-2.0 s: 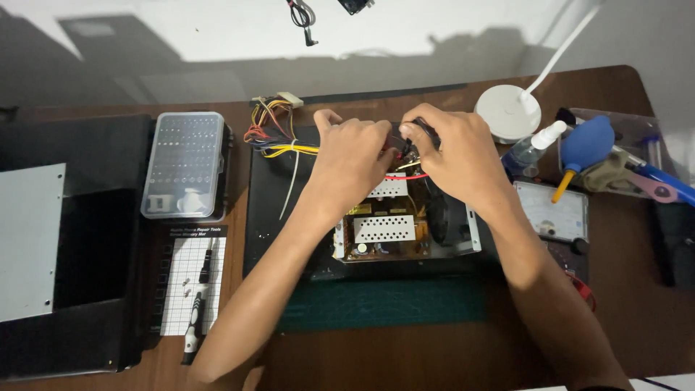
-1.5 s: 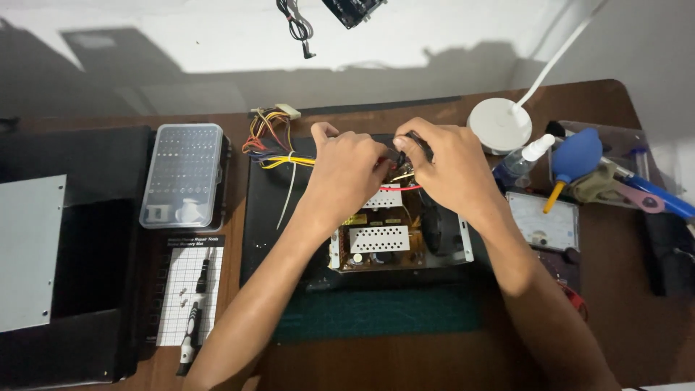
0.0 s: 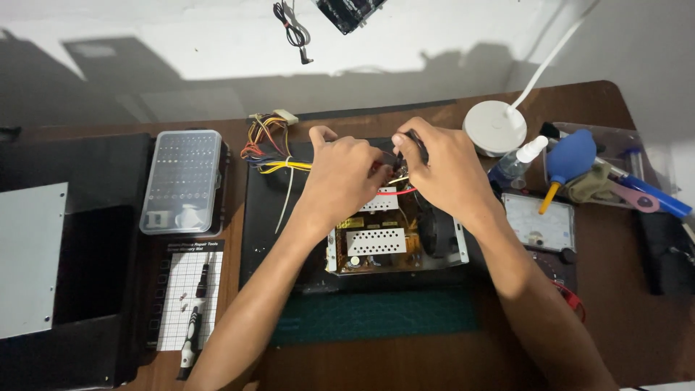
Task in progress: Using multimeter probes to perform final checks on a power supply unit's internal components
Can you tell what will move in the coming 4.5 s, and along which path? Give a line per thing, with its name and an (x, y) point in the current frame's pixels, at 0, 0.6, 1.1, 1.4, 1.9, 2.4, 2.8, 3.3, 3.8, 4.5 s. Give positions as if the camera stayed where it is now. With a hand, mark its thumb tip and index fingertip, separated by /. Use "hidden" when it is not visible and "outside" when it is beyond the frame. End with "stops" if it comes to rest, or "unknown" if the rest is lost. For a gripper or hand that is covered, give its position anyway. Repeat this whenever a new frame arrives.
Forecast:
right hand: (400, 134)/(397, 144) (400, 134)/(399, 147) (397, 141)/(396, 150) (396, 143)/(393, 152) (399, 139)/(395, 147) (398, 138)/(396, 148) (398, 140)/(398, 150) (398, 138)/(394, 147) (397, 139)/(394, 147) (396, 147)/(389, 151)

